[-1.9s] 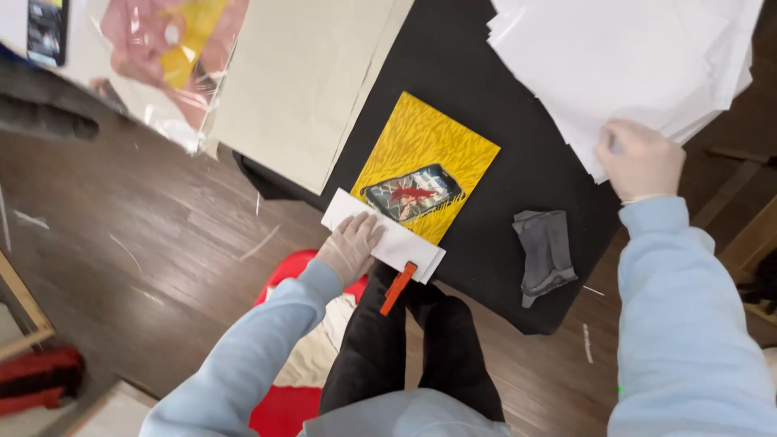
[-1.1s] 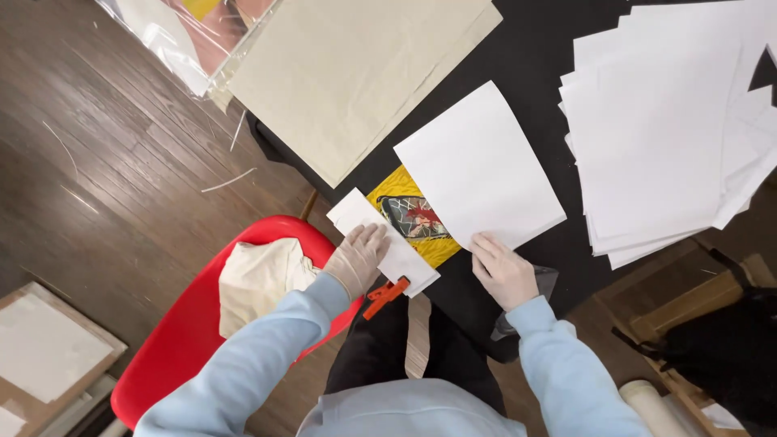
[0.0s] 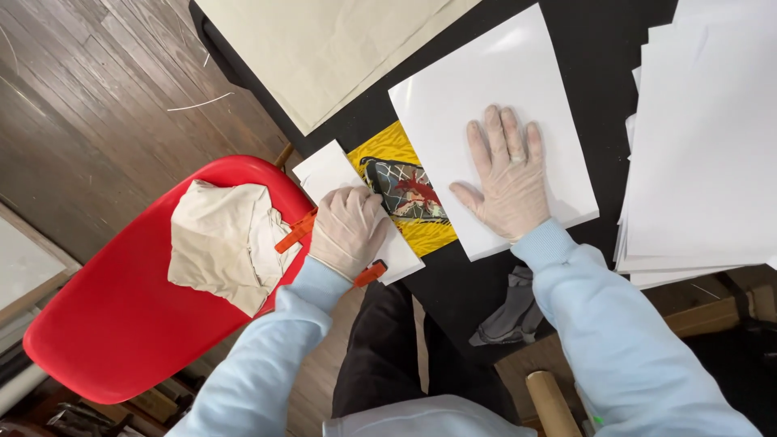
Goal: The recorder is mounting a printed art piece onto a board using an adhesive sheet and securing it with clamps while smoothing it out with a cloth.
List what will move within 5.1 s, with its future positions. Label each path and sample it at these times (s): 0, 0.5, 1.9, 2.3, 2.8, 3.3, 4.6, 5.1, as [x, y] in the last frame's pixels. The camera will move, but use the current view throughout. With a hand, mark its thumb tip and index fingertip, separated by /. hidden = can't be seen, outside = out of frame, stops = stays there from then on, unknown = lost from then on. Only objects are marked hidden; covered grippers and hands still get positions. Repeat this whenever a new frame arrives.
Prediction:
dark gray cloth: [510, 313] [510, 313] [512, 206] [506, 137] [494, 79] [490, 82] [510, 177] [495, 120]
left hand: [389, 220]/[380, 192] [458, 218]/[459, 132] [460, 225]/[457, 137] [456, 223]/[455, 139] [461, 222]/[460, 135] [457, 219]/[456, 132] [454, 216]/[449, 128] [453, 211]/[448, 127]
right hand: [451, 187]/[475, 124] [467, 189]/[502, 127] [504, 198]/[507, 206] [504, 155]/[504, 126] [493, 102]/[486, 73] [487, 103]/[476, 82] [499, 184]/[506, 176] [495, 151]/[477, 124]

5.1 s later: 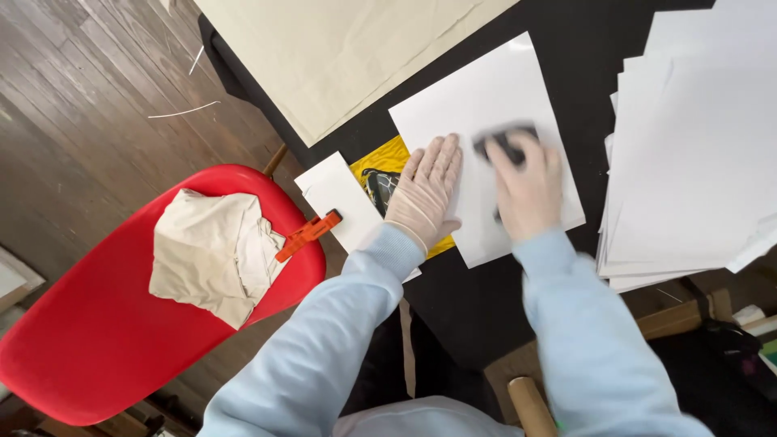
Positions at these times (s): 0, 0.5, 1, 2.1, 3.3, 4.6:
dark gray cloth: [504, 143] [531, 209] [496, 95] [515, 215] [489, 300] [489, 300]
left hand: [459, 226]/[457, 147] [464, 225]/[461, 144] [464, 223]/[464, 142] [460, 225]/[459, 144] [455, 228]/[453, 144] [432, 198]/[440, 164]
right hand: [501, 172]/[486, 146] [530, 230]/[512, 208] [498, 120]/[487, 91] [519, 226]/[516, 204] [535, 224]/[585, 193] [438, 237]/[434, 207]

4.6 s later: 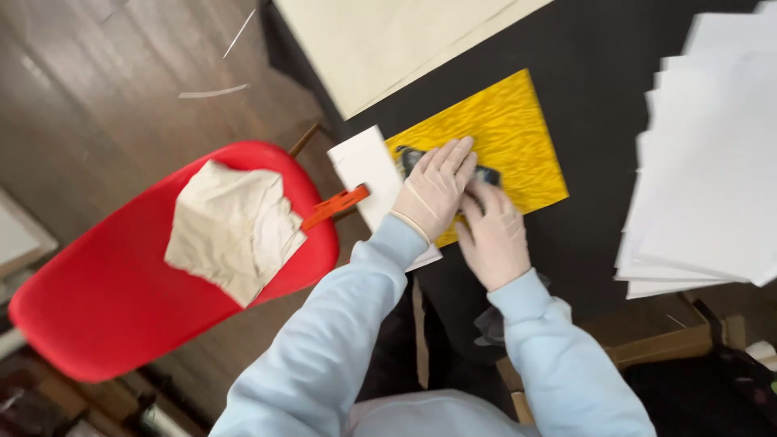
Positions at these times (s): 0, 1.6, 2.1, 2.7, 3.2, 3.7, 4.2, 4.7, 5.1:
yellow art print of a cracked phone: [486, 152] [486, 152] [486, 152] [486, 152] [486, 152] [486, 152] [486, 152] [466, 156] [469, 156]
orange spring clamp: hidden [399, 266] [399, 266] [362, 270] [603, 86] outside [666, 3] stops
orange spring clamp: [334, 208] outside hidden hidden outside stops
white board strips: [379, 188] [379, 188] [379, 188] [379, 188] [379, 188] [379, 188] [387, 201] [382, 206] [389, 211]
left hand: [457, 185]/[468, 150] outside [371, 210]/[346, 195] [365, 279]/[353, 269] [581, 116]/[607, 39] [690, 1]/outside [373, 224]/[374, 214] [372, 226]/[377, 216] [376, 230]/[388, 215]
right hand: [460, 224]/[459, 193] [460, 224]/[468, 193] [464, 224]/[473, 193] [460, 228]/[467, 196] [467, 221]/[477, 189] [460, 219]/[471, 192] [462, 224]/[468, 190] stops

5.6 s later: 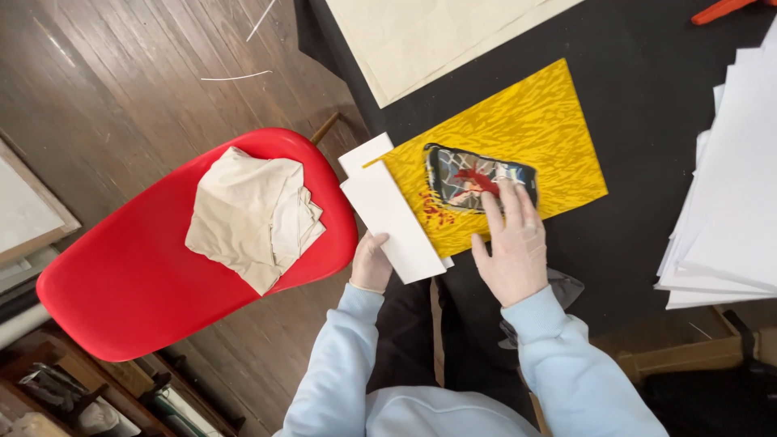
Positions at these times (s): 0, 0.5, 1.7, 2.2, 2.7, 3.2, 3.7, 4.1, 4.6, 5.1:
yellow art print of a cracked phone: [488, 161] [489, 154] [482, 166] [465, 157] [479, 145] [600, 142] [656, 138] [645, 138] [637, 129] [657, 125]
white board strips: [392, 218] [318, 244] [520, 281] stops
grid-printed adhesive backing paper: hidden hidden hidden hidden [383, 175] [383, 175] [383, 175] [406, 181] [418, 172] [416, 168]
left hand: [383, 234]/[393, 216] [328, 269]/[321, 251] [407, 247]/[377, 224] [405, 236]/[391, 213] [407, 218]/[441, 214] [505, 147]/[507, 140] [540, 131]/[539, 133] [538, 136]/[539, 137] [540, 128]/[541, 135] [540, 129]/[540, 134]
right hand: [473, 235]/[487, 192] [490, 248]/[514, 206] [525, 272]/[542, 242] [402, 228]/[408, 202] [445, 243]/[456, 226] [665, 196]/[680, 190] [743, 208]/[748, 203] [747, 197]/[758, 186] [740, 191]/[741, 180] [750, 186]/[765, 168]

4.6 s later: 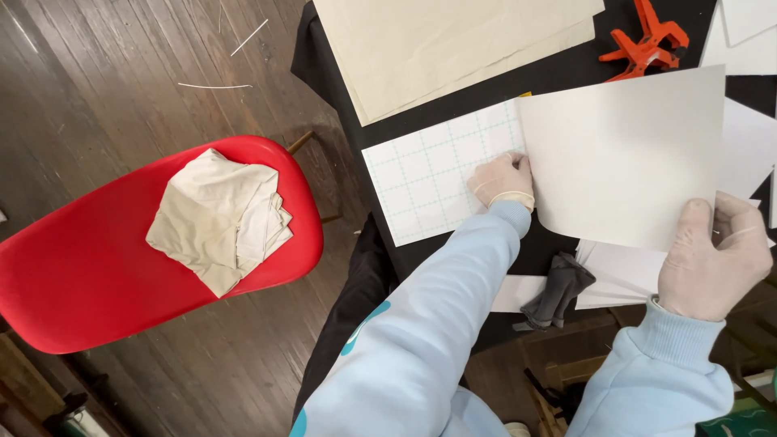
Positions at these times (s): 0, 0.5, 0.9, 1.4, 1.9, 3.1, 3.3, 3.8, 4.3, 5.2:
yellow art print of a cracked phone: [619, 158] [637, 155] [627, 151] [590, 150] [586, 153] [578, 154] [578, 155] [572, 151] [566, 154] [562, 156]
grid-printed adhesive backing paper: [439, 172] [442, 167] [443, 159] [455, 147] [494, 145] [466, 166] [463, 164] [449, 168] [428, 186] [432, 182]
left hand: [526, 156]/[524, 163] [527, 156]/[525, 162] [522, 168]/[515, 175] [503, 169]/[501, 173] [501, 174]/[485, 169] [450, 172]/[437, 154] [463, 179]/[439, 179] [430, 183]/[412, 188] [398, 200]/[381, 185] [426, 176]/[392, 159]
right hand: [703, 209]/[702, 202] [713, 204]/[722, 191] [698, 199]/[704, 191] [649, 196]/[650, 189] [647, 197]/[647, 190] [632, 196]/[633, 189] [631, 196]/[632, 189] [623, 191]/[627, 182] [615, 193]/[617, 186] [610, 188]/[612, 184]

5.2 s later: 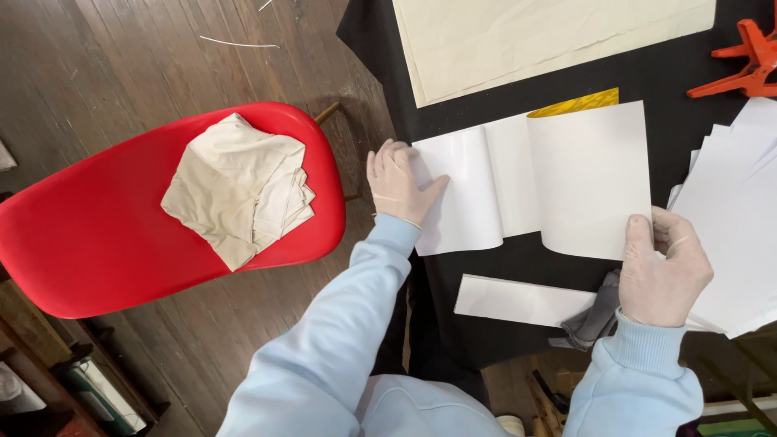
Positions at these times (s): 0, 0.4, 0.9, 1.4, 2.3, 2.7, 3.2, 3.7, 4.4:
grid-printed adhesive backing paper: [455, 194] [448, 205] [441, 210] [443, 202] [438, 218] [431, 219] [435, 213] [444, 203] [428, 200]
left hand: [445, 178]/[413, 157] [442, 178]/[406, 156] [409, 182]/[408, 158] [400, 186]/[404, 167] [424, 193]/[401, 172] [409, 198]/[403, 178] [402, 205]/[409, 146] [434, 186]/[407, 166] [406, 186]/[399, 177]

